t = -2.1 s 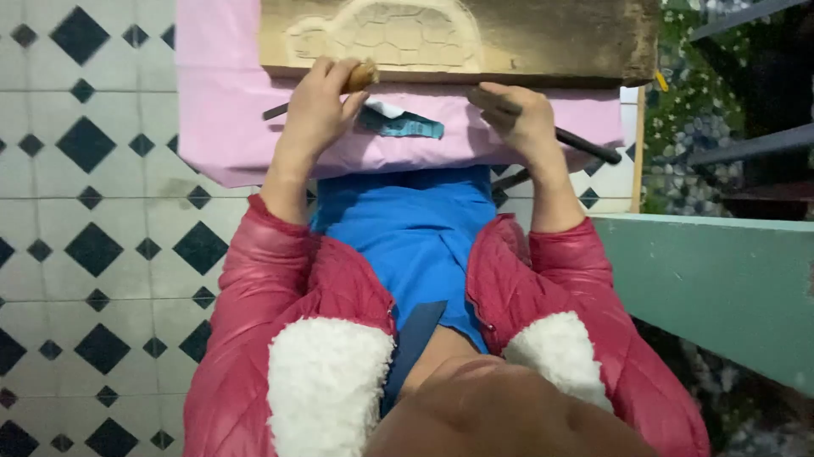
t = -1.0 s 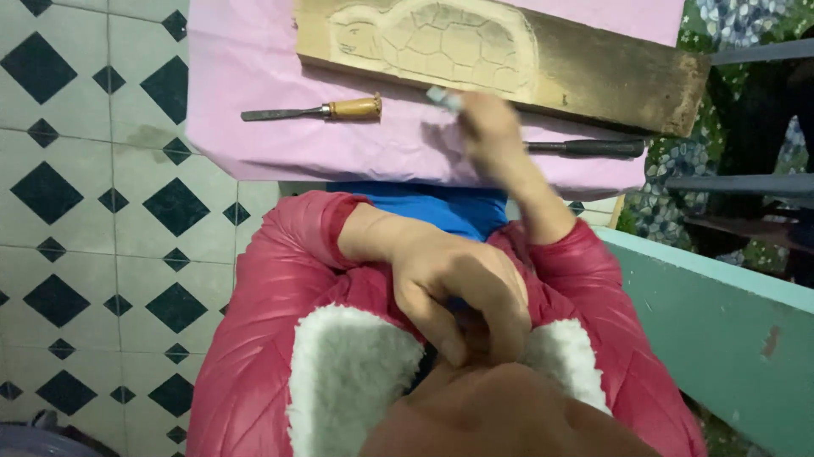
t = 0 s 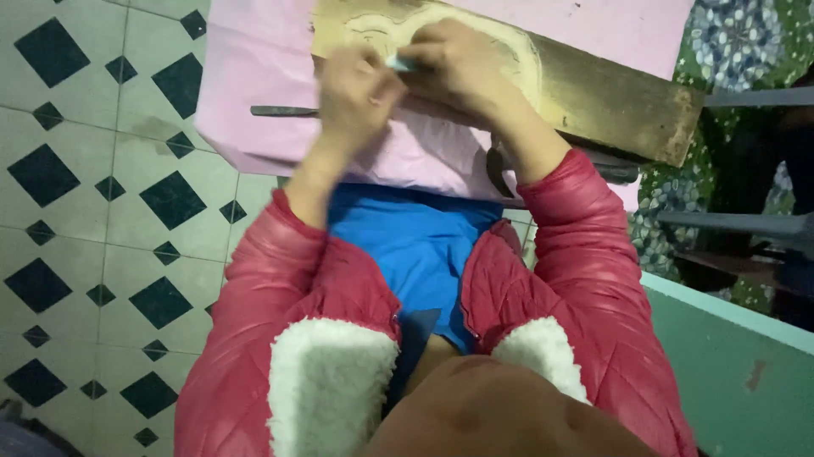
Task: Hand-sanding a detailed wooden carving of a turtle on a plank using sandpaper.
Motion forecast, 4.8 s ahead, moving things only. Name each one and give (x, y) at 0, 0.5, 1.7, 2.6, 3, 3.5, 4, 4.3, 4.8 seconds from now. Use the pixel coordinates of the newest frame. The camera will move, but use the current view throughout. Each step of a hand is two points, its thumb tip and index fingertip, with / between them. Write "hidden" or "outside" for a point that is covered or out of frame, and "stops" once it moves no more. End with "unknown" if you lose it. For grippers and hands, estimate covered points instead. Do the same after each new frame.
folded blue sandpaper: (399, 61) (393, 54) (424, 35) (447, 26) (432, 15) (417, 58) (433, 63) (509, 82) (526, 40)
right hand: (395, 60)/(409, 56) (389, 75)/(391, 54) (412, 41)/(430, 42) (445, 40)/(451, 17) (425, 24)/(439, 20) (430, 65)/(419, 50) (438, 77)/(436, 60) (531, 91)/(512, 80) (513, 53)/(522, 41)

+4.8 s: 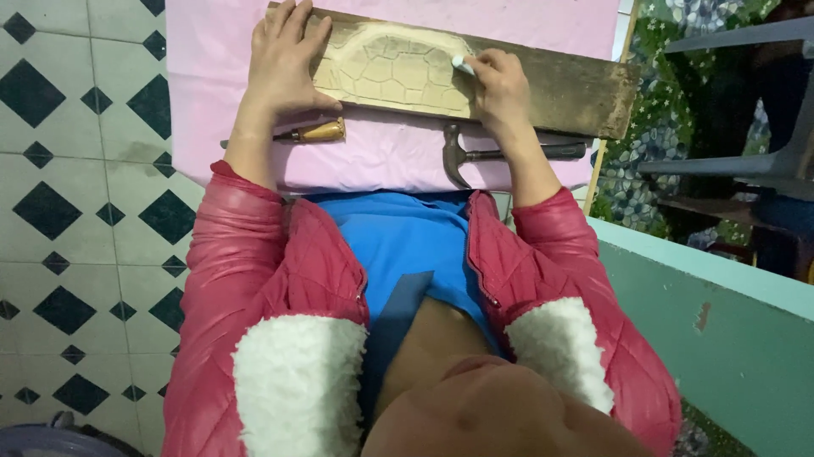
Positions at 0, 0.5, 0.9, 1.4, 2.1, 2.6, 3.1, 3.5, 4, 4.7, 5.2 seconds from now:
folded blue sandpaper: (463, 65) (456, 61) (439, 58) (394, 42) (340, 64) (335, 82) (364, 102) (387, 103) (369, 61) (386, 46) (409, 52)
right hand: (454, 77)/(460, 65) (446, 65)/(451, 56) (443, 65)/(436, 55) (404, 43)/(396, 36) (336, 80)/(341, 72) (336, 95)/(342, 87) (369, 111)/(360, 99) (401, 105)/(383, 99) (362, 79)/(369, 67) (384, 45)/(392, 46) (401, 66)/(412, 65)

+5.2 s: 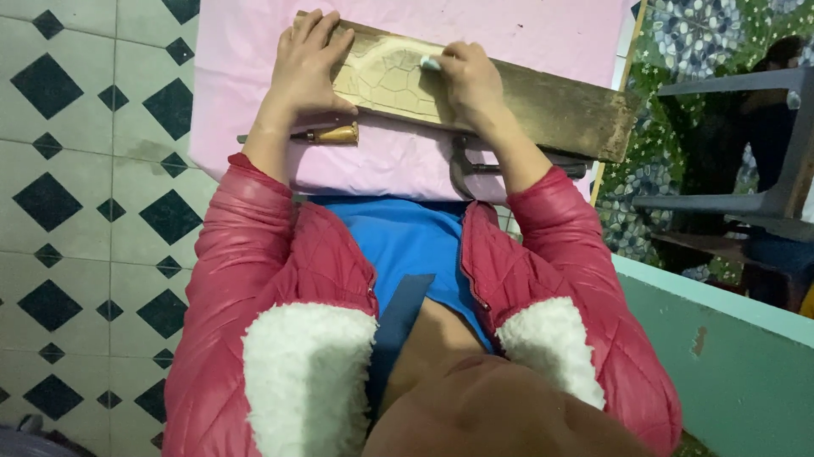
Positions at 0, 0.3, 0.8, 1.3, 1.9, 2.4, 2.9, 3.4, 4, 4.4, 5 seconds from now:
folded blue sandpaper: (430, 63) (437, 97) (434, 105) (447, 102) (450, 77) (441, 66) (437, 52) (388, 48) (363, 77) (372, 102) (358, 97)
right hand: (421, 75)/(431, 76) (437, 109)/(432, 97) (437, 107)/(433, 99) (461, 104)/(445, 97) (461, 82)/(451, 73) (453, 68)/(446, 62) (447, 55)/(443, 51) (394, 46)/(386, 46) (367, 86)/(358, 78) (373, 106)/(368, 96) (356, 110)/(363, 100)

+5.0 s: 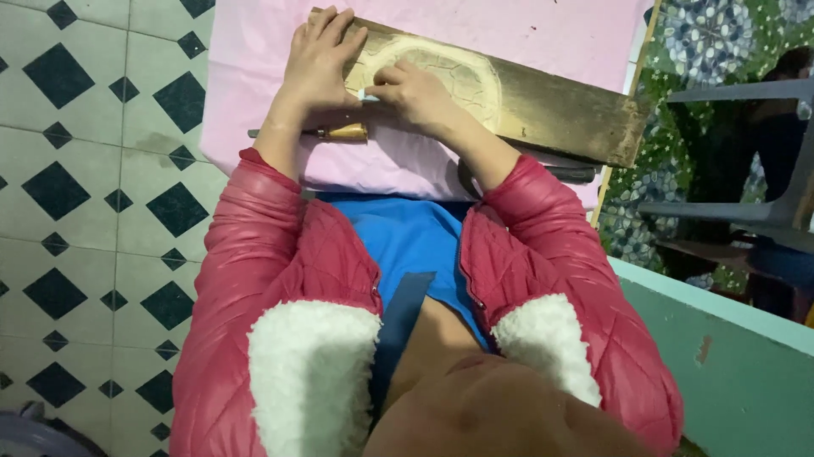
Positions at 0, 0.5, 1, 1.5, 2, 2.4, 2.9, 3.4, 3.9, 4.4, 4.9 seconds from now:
folded blue sandpaper: (369, 95) (488, 128) (479, 127) (468, 131) (396, 113) (404, 118) (499, 121) (499, 88) (488, 70) (500, 103) (498, 117)
right hand: (366, 108)/(374, 98) (507, 130)/(488, 124) (492, 135)/(480, 122) (481, 124)/(468, 124) (406, 105)/(397, 106) (414, 111)/(408, 110) (518, 131)/(501, 120) (498, 97)/(499, 85) (489, 73)/(491, 75) (500, 113)/(500, 109) (504, 123)/(499, 119)

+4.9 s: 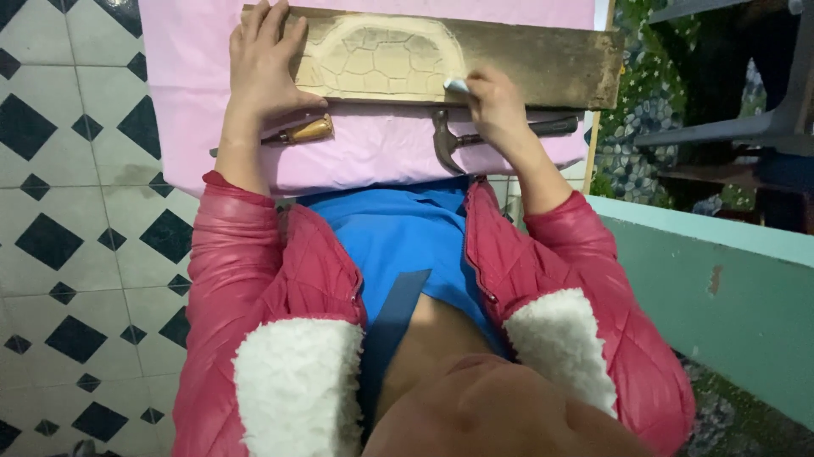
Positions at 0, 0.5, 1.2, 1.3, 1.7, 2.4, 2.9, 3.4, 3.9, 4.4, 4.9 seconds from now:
folded blue sandpaper: (457, 85) (472, 46) (445, 31) (449, 38) (322, 56) (348, 33) (318, 84) (313, 106) (348, 111) (347, 58) (356, 42)
left hand: (324, 107)/(303, 20) (324, 108)/(301, 23) (322, 112)/(302, 27) (320, 112)/(299, 26) (315, 111)/(289, 16) (310, 109)/(284, 13) (307, 107)/(281, 11) (311, 108)/(287, 16) (302, 114)/(290, 15) (301, 111)/(291, 21) (304, 112)/(294, 25)
right hand: (464, 90)/(458, 87) (486, 55)/(473, 49) (457, 47)/(446, 34) (455, 45)/(451, 50) (324, 73)/(320, 60) (355, 46)/(346, 37) (318, 102)/(324, 90) (331, 105)/(313, 102) (358, 113)/(344, 109) (349, 79)/(342, 55) (351, 49)/(367, 56)

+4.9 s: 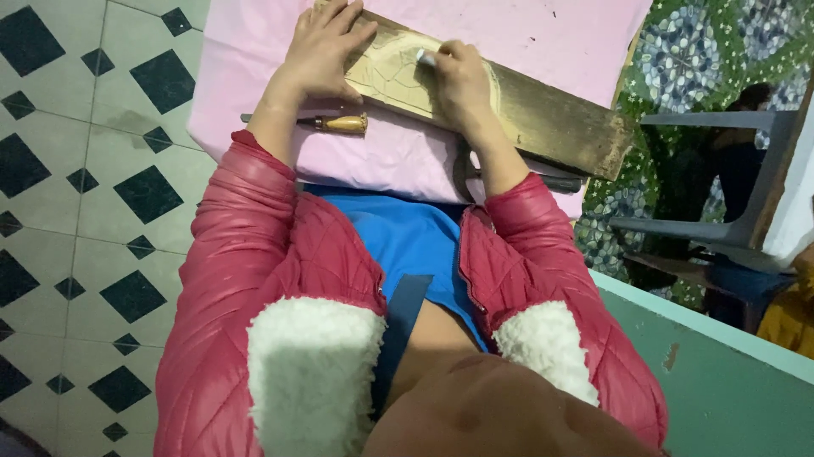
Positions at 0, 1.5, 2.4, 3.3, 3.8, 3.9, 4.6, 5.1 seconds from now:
folded blue sandpaper: (426, 57) (455, 74) (471, 79) (467, 115) (455, 115) (447, 113) (435, 114) (489, 115)
right hand: (420, 61)/(431, 73) (456, 76)/(455, 69) (473, 83)/(472, 77) (469, 117)/(467, 111) (469, 115)/(452, 112) (462, 115)/(446, 109) (448, 115)/(436, 109) (501, 118)/(491, 110)

